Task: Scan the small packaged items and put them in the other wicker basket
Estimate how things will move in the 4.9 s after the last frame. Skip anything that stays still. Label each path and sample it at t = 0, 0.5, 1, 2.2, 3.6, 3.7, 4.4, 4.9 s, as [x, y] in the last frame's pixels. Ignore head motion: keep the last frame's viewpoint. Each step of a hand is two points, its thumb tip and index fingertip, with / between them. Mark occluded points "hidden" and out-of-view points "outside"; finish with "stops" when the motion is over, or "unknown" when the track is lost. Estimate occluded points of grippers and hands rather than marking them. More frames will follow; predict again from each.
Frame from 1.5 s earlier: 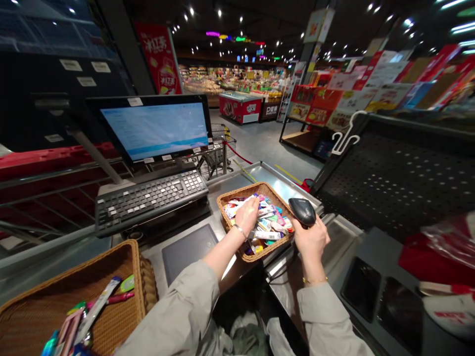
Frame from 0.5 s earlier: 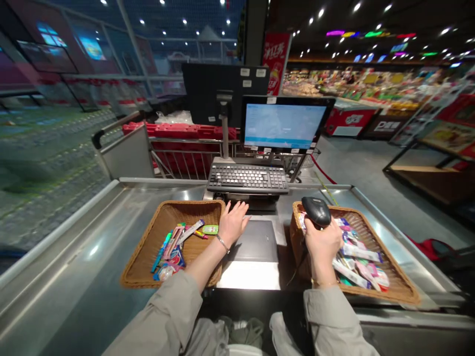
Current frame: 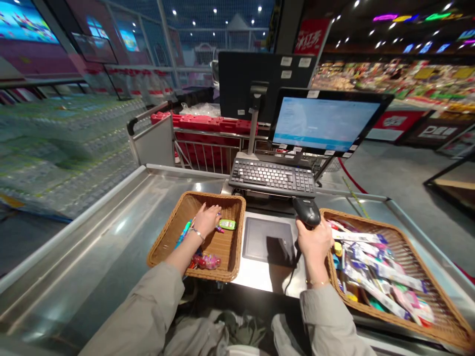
black handheld barcode scanner: [307, 211] [303, 213] [301, 213] [286, 210] [282, 215] [285, 215] [360, 226] [433, 259]
small lime-green packet: [227, 224] [227, 224] [228, 223] [233, 198] [267, 195] [269, 196] [310, 203] [349, 222]
left hand: [220, 216]/[223, 210] [226, 227]/[226, 223] [225, 229]/[224, 221] [227, 201]/[229, 196] [259, 198]/[263, 194] [261, 199]/[265, 194] [301, 205]/[305, 201] [342, 222]/[348, 219]
right hand: [298, 219]/[305, 218] [296, 220]/[302, 221] [295, 219]/[300, 221] [281, 218]/[285, 217] [280, 226]/[283, 221] [283, 226]/[286, 220] [351, 233]/[355, 233] [415, 263]/[424, 264]

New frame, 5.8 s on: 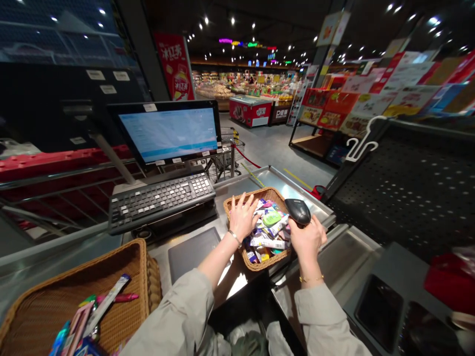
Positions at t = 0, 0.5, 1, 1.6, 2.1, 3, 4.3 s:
black handheld barcode scanner: [298, 212] [261, 206] [204, 218] [178, 231] [176, 231] [178, 232] [189, 227]
blue and green pen-shaped item: [59, 339] [59, 339] [59, 339] hidden hidden [78, 311] [99, 282]
left hand: [260, 215]/[259, 201] [217, 222]/[214, 210] [143, 260]/[143, 249] [79, 322]/[82, 316] outside [61, 332]/[66, 328] [96, 291]/[103, 287]
right hand: [289, 218]/[293, 219] [254, 216]/[262, 212] [200, 231]/[208, 224] [173, 243]/[182, 238] [172, 243]/[180, 239] [175, 245]/[184, 238] [185, 241]/[192, 235]

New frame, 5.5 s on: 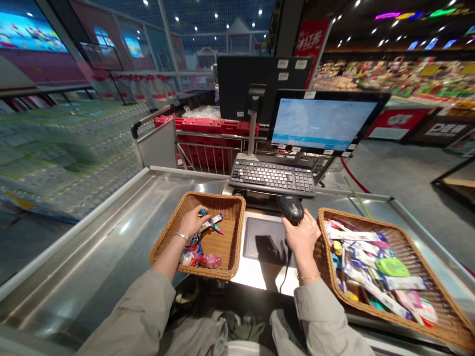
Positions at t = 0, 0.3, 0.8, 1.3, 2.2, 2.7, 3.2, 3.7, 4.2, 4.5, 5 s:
black handheld barcode scanner: [291, 208] [291, 208] [290, 208] [290, 209] [280, 216] [285, 220] [289, 222] [346, 233] [405, 252] [432, 262] [455, 268]
blue and green pen-shaped item: [209, 221] [210, 220] [208, 225] [216, 211] [269, 194] [277, 194] [281, 195] [308, 201] [341, 214] [356, 220] [375, 232]
left hand: [209, 216]/[207, 212] [209, 214]/[207, 214] [202, 227]/[202, 226] [204, 218]/[206, 215] [256, 201]/[259, 197] [264, 203]/[264, 198] [267, 203]/[268, 197] [293, 208]/[294, 203] [328, 216]/[328, 212] [344, 220]/[344, 217] [370, 231]/[372, 224]
right hand: [285, 216]/[290, 215] [286, 216]/[291, 215] [286, 217]/[290, 216] [285, 217]/[289, 217] [278, 228]/[281, 226] [284, 233]/[286, 231] [288, 235]/[290, 229] [336, 241]/[346, 234] [391, 259]/[407, 255] [416, 266]/[430, 264] [439, 275]/[457, 274]

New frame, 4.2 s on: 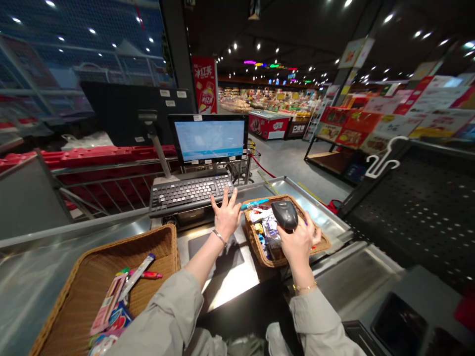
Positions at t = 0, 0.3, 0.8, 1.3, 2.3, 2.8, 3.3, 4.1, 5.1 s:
black handheld barcode scanner: [284, 215] [296, 213] [304, 211] [295, 209] [237, 216] [212, 222] [199, 225] [203, 225] [193, 233]
blue and green pen-shaped item: [255, 204] [265, 203] [278, 206] [261, 219] stops
long pink carded package: [108, 304] [108, 304] [108, 304] [108, 304] [108, 304] [108, 304] [113, 299] [120, 293] [148, 243]
left hand: [242, 211]/[243, 207] [254, 208]/[254, 206] [271, 209]/[271, 203] [256, 211]/[256, 202] [191, 238]/[190, 226] [153, 259]/[151, 246] unknown
right hand: [280, 223]/[287, 216] [291, 220]/[296, 215] [300, 219]/[307, 214] [290, 217]/[296, 212] [234, 224]/[239, 221] [209, 232]/[214, 230] [196, 235]/[201, 233] [200, 234]/[205, 233] [194, 242]/[196, 239]

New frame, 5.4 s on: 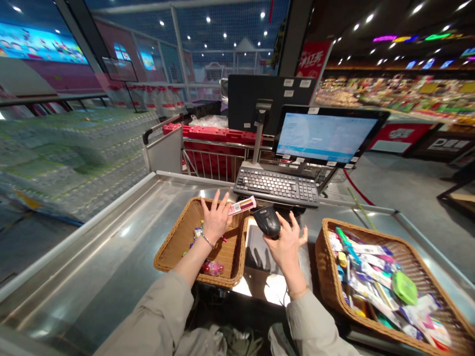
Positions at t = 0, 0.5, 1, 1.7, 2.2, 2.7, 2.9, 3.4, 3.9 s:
black handheld barcode scanner: [267, 222] [268, 223] [279, 225] [305, 229] [350, 241] [430, 281] [459, 299] outside hidden
long pink carded package: [242, 206] [258, 205] [273, 204] [296, 206] [325, 214] [366, 231] [380, 239] [429, 254] hidden
left hand: [229, 215]/[233, 205] [245, 212]/[248, 201] [258, 211]/[262, 200] [277, 211]/[282, 201] [301, 217]/[306, 207] [332, 230]/[340, 222] [344, 237]/[353, 228] [386, 249]/[394, 238] [343, 230]/[348, 217]
right hand: [267, 232]/[269, 230] [270, 234]/[270, 232] [282, 237]/[281, 231] [305, 241]/[306, 234] [343, 249]/[348, 246] [410, 282]/[425, 284] [437, 300]/[454, 304] outside unknown

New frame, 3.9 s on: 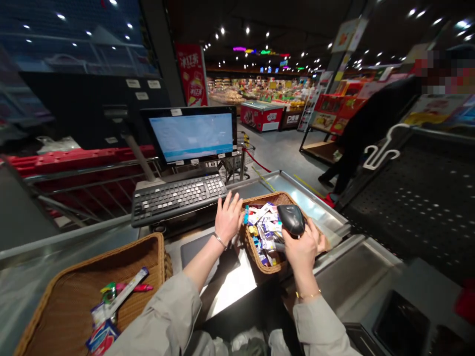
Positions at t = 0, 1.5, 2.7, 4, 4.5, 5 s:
black handheld barcode scanner: hidden [197, 232] [195, 235] [195, 236] [192, 237] [184, 243]
red and blue flat package: [102, 337] [102, 337] [102, 337] [110, 340] [105, 296] [130, 253]
left hand: [243, 214]/[244, 200] [101, 304]/[103, 286] [102, 342]/[108, 333] [103, 354]/[106, 336] [108, 298]/[109, 292] [131, 255]/[134, 249]

